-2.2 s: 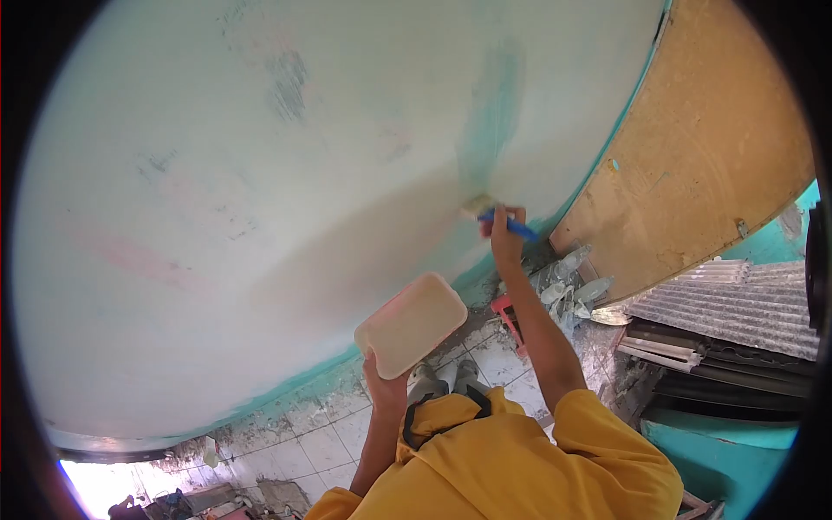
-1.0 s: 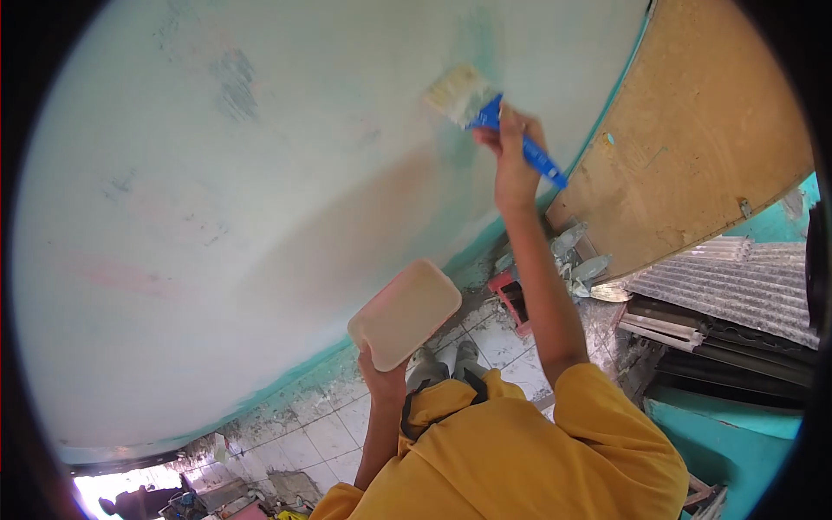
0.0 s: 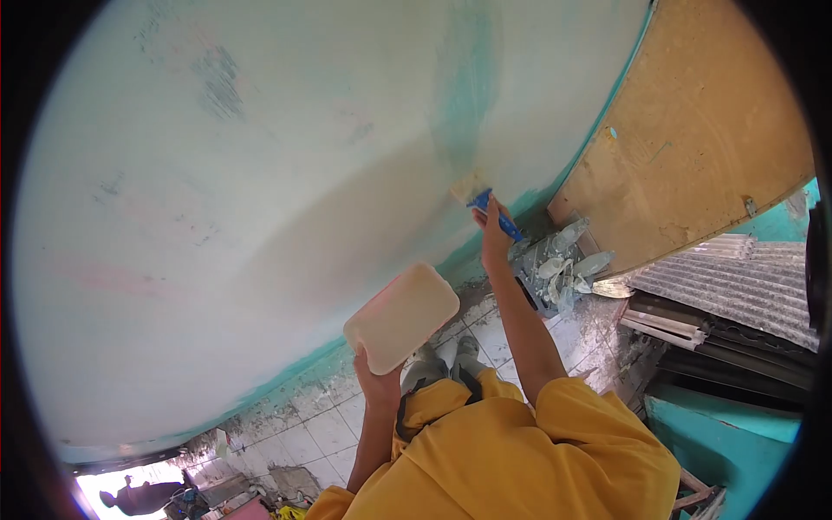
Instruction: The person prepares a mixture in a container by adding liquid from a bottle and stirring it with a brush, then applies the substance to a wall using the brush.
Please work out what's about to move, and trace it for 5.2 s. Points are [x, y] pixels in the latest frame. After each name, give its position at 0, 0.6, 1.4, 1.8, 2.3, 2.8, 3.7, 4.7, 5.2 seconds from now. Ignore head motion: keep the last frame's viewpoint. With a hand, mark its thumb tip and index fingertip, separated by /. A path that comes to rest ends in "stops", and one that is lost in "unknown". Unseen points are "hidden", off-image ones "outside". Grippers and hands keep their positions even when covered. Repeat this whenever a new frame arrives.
blue-handled paintbrush: [484, 203] [493, 168] [396, 328] [371, 344] [391, 342] [455, 330] [466, 234] [469, 242] [473, 175]
pink rectangular plastic container: [402, 317] [402, 313] [360, 335] [355, 339] [356, 343] [369, 335] [375, 327] [374, 335] [368, 333]
left hand: [358, 344]/[374, 322] [356, 340]/[373, 317] [321, 360]/[332, 339] [322, 365]/[326, 342] [317, 365]/[329, 343] [324, 357]/[345, 335] [333, 344]/[347, 326] [334, 349]/[349, 332] [322, 352]/[339, 333]
right hand: [492, 199]/[486, 196] [511, 166]/[500, 160] [400, 309]/[404, 324] [366, 333]/[376, 339] [386, 333]/[399, 342] [479, 318]/[468, 329] [476, 234]/[468, 232] [477, 239]/[470, 239] [492, 178]/[479, 169]

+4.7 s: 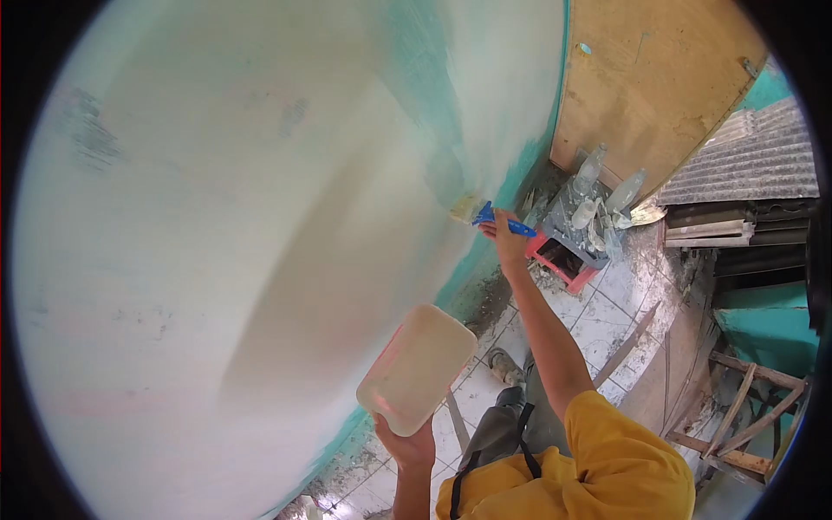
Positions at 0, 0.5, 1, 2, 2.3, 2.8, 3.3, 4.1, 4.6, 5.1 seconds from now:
blue-handled paintbrush: [489, 217] [462, 119] [427, 63] [413, 63] [458, 168] [384, 26] outside [331, 19] [451, 195] [333, 68]
pink rectangular plastic container: [417, 369] [409, 372] [398, 387] [390, 394] [386, 392] [383, 395] [385, 400] [381, 395] [377, 392] [364, 387]
left hand: [373, 404]/[386, 376] [358, 415]/[373, 382] [353, 435]/[368, 399] [350, 442]/[366, 402] [344, 443]/[362, 404] [347, 440]/[362, 405] [348, 444]/[365, 407] [343, 440]/[359, 406] [336, 439]/[353, 402] [324, 438]/[338, 393]
right hand: [496, 209]/[488, 213] [488, 112]/[467, 111] [438, 43]/[423, 60] [444, 52]/[421, 56] [466, 157]/[461, 161] [418, 2]/[389, 11] unknown

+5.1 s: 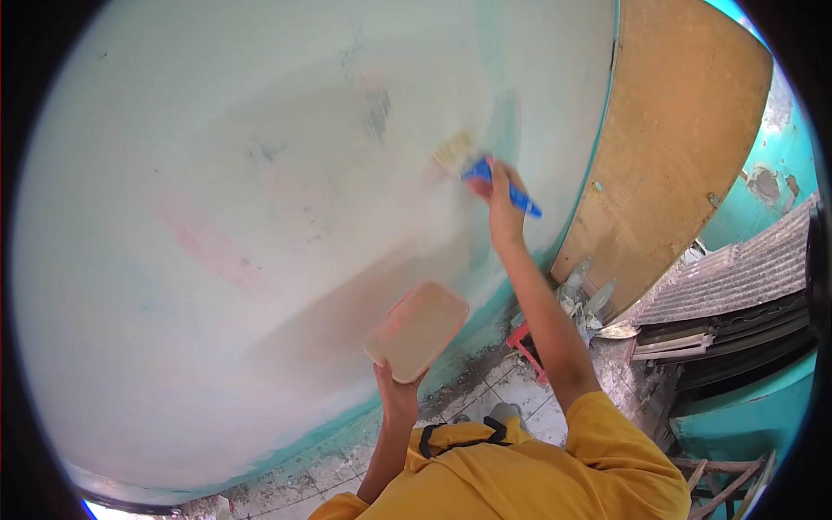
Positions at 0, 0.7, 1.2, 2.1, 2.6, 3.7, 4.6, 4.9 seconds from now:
blue-handled paintbrush: [482, 173] [493, 296] [526, 281] [540, 266] [503, 246] [473, 220] [485, 205] [475, 111]
pink rectangular plastic container: [417, 331] [434, 317] [477, 301] [488, 298] [433, 305] [393, 334] [404, 331] [409, 330]
left hand: [379, 356]/[390, 339] [403, 343]/[391, 325] [455, 329]/[433, 311] [467, 329]/[443, 316] [400, 333]/[390, 321] [356, 356]/[358, 342] [369, 352]/[365, 337] [373, 354]/[369, 339]
right hand: [498, 165]/[486, 160] [499, 278]/[495, 289] [528, 267]/[526, 279] [543, 248]/[543, 266] [523, 233]/[512, 240] [489, 216]/[479, 217] [498, 195]/[488, 194] [491, 104]/[475, 103]

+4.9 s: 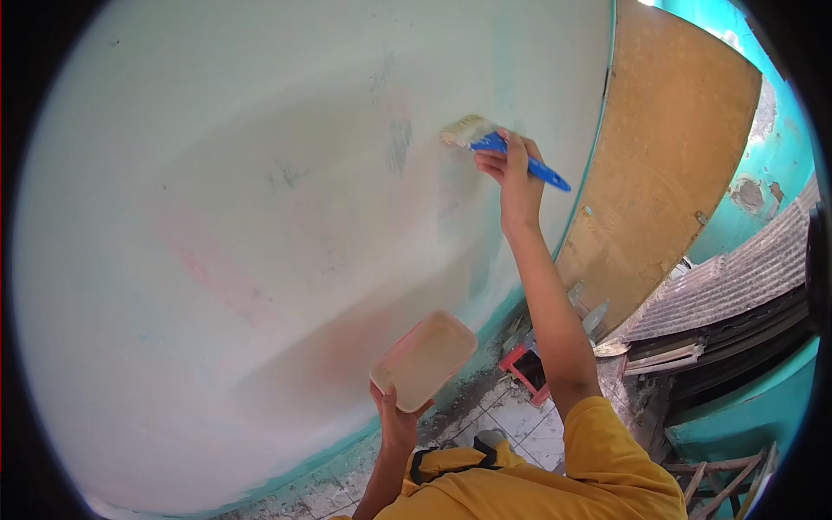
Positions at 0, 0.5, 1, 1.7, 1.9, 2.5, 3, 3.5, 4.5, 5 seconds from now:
blue-handled paintbrush: [497, 146] [480, 215] [480, 263] [497, 242] [497, 159] [497, 196] [488, 223] [478, 264] [461, 349] [468, 367]
pink rectangular plastic container: [422, 360] [421, 361] [417, 361] [443, 351] [452, 351] [456, 360] [441, 363] [423, 361] [406, 368] [423, 381]
left hand: [389, 385]/[381, 370] [385, 385]/[381, 370] [384, 387]/[376, 371] [414, 381]/[400, 368] [425, 382]/[410, 368] [433, 393]/[417, 380] [418, 396]/[402, 381] [396, 392]/[380, 378] [378, 396]/[370, 377] [393, 409]/[384, 389]
right hand: [514, 140]/[496, 137] [491, 203]/[480, 203] [494, 253]/[483, 252] [509, 231]/[495, 231] [513, 150]/[494, 152] [511, 183]/[495, 186] [503, 212]/[489, 216] [489, 253]/[477, 256] [461, 334]/[456, 344] [467, 353]/[468, 365]

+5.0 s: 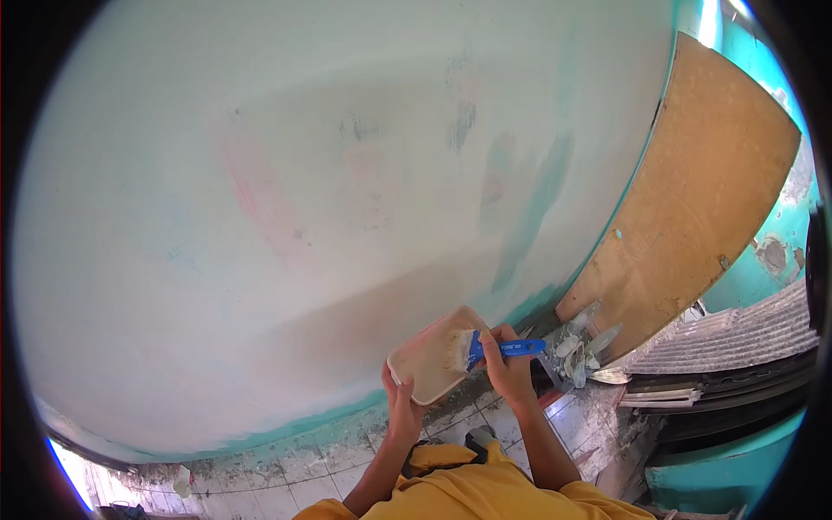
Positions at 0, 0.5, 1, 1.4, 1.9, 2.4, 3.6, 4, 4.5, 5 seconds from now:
blue-handled paintbrush: [485, 348] [479, 331] [484, 330] [491, 324] [489, 324] [489, 326] [485, 317] [505, 275] [501, 142] [495, 175]
pink rectangular plastic container: [438, 355] [439, 344] [436, 345] [434, 347] [431, 343] [434, 342] [425, 337] [435, 337] [438, 337] [428, 344]
right hand: [487, 334]/[485, 347] [472, 318]/[481, 327] [481, 314]/[486, 326] [494, 303]/[491, 317] [493, 303]/[487, 318] [493, 307]/[488, 322] [497, 296]/[488, 309] [526, 256]/[516, 265] [522, 130]/[507, 132] [507, 168]/[496, 168]

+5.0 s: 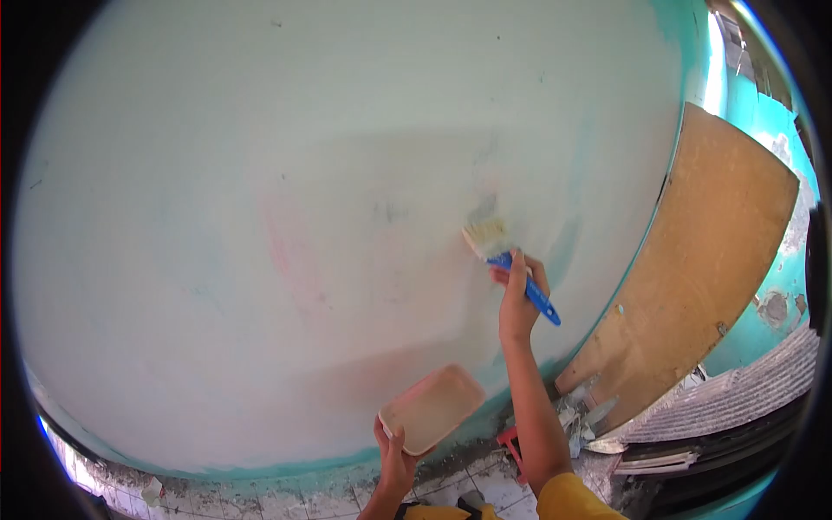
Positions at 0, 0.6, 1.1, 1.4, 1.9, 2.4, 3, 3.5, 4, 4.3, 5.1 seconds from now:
blue-handled paintbrush: [507, 263] [515, 235] [511, 254] [505, 272] [534, 149] [529, 250] [496, 248] [485, 331] [515, 220] [510, 304] [514, 336]
pink rectangular plastic container: [430, 409] [426, 414] [431, 415] [431, 416] [430, 417] [432, 419] [430, 412] [446, 415] [454, 421] [460, 424] [429, 398]
left hand: [396, 428]/[386, 411] [391, 433]/[384, 416] [395, 433]/[389, 415] [396, 436]/[388, 418] [396, 437]/[386, 419] [398, 436]/[386, 419] [402, 436]/[386, 421] [420, 442]/[405, 427] [430, 449]/[421, 437] [435, 452]/[425, 438] [399, 420]/[388, 403]
right hand: [519, 258]/[509, 256] [531, 229]/[521, 228] [522, 240]/[511, 242] [513, 263]/[505, 264] [545, 139]/[528, 143] [526, 249]/[538, 222] [503, 255]/[491, 240] [492, 332]/[482, 320] [528, 238]/[519, 219] [516, 310]/[505, 295] [509, 337]/[509, 324]

